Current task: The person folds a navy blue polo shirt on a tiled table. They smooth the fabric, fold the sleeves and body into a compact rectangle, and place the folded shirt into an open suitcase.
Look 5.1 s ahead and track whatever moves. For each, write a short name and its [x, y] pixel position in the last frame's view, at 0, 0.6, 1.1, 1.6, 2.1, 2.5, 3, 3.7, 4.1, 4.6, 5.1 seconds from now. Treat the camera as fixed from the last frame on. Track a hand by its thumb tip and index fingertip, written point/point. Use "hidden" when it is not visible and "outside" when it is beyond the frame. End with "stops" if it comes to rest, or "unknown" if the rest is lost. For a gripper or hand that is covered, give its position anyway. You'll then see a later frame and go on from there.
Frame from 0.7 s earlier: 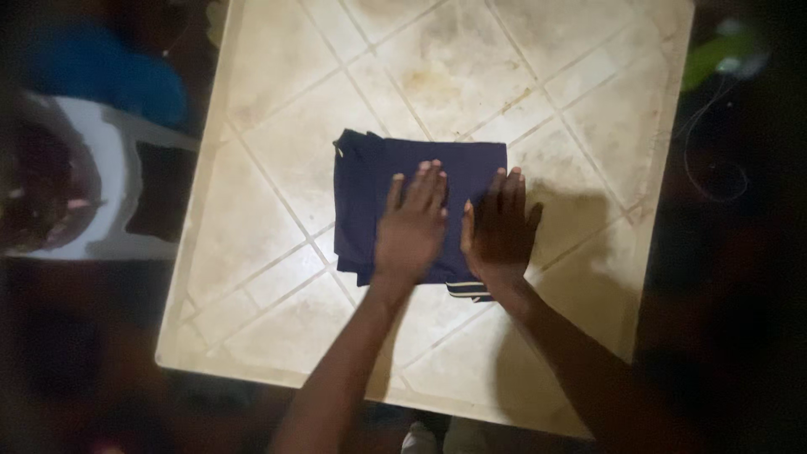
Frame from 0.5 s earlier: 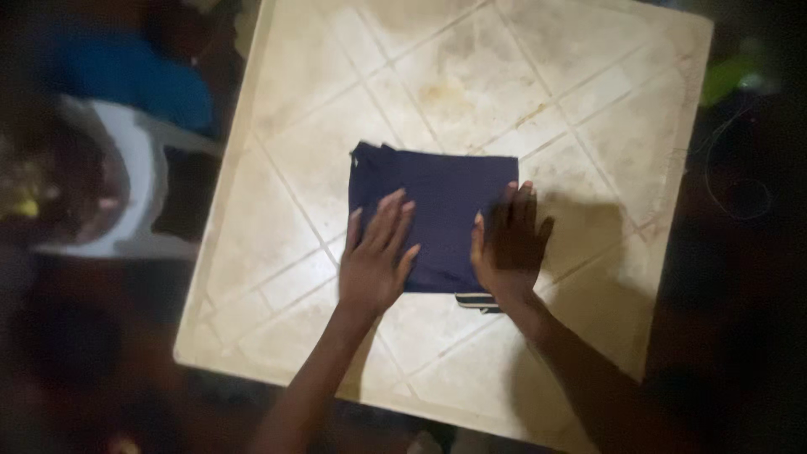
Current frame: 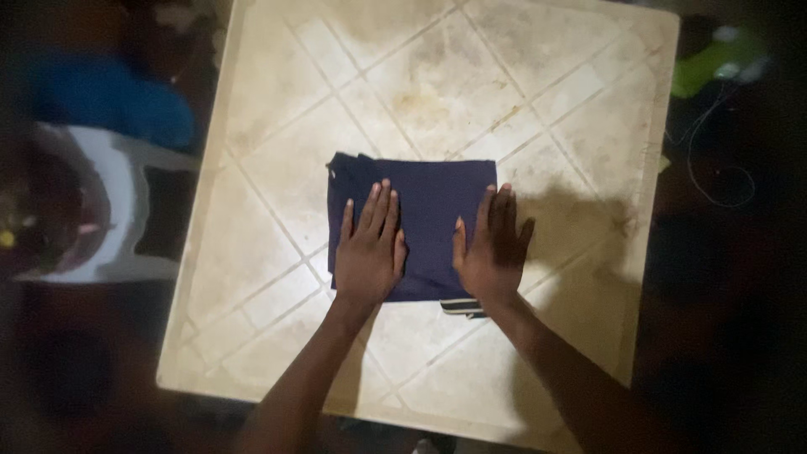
left hand: [398, 231]/[390, 190] [399, 251]/[387, 210] [395, 251]/[388, 209] [394, 252]/[389, 211] [395, 250]/[388, 210] [395, 248]/[389, 210] [391, 249]/[384, 209] [391, 245]/[382, 207] [397, 202]/[382, 166] [331, 213]/[308, 196] [356, 223]/[311, 208]
right hand: [458, 222]/[493, 187] [391, 253]/[391, 208] [411, 216]/[419, 170] [422, 227]/[437, 179] [408, 230]/[422, 181] [406, 226]/[428, 178] [421, 202]/[446, 154] [424, 189]/[447, 147] [422, 186]/[441, 145] [427, 175]/[456, 137] [439, 181]/[467, 144]

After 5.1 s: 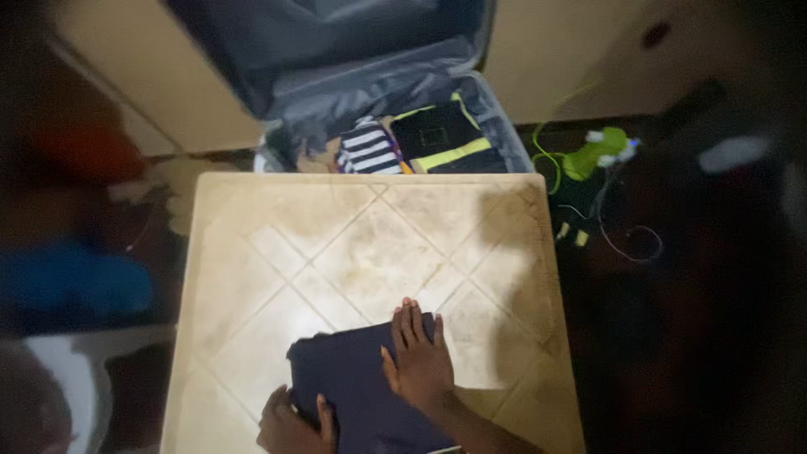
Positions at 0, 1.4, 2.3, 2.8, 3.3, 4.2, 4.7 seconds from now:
navy blue polo shirt: [366, 388] outside outside [788, 369] [732, 335] [573, 184] [503, 135]
left hand: [319, 399]/[275, 393] outside outside/[722, 450] [744, 357]/[727, 321] [708, 333]/[666, 309] [535, 199]/[516, 197] [464, 175]/[437, 172]
right hand: [383, 356]/[402, 316] outside outside outside/[804, 375] [758, 302]/[747, 302] [597, 159]/[576, 169] [518, 112]/[508, 120]

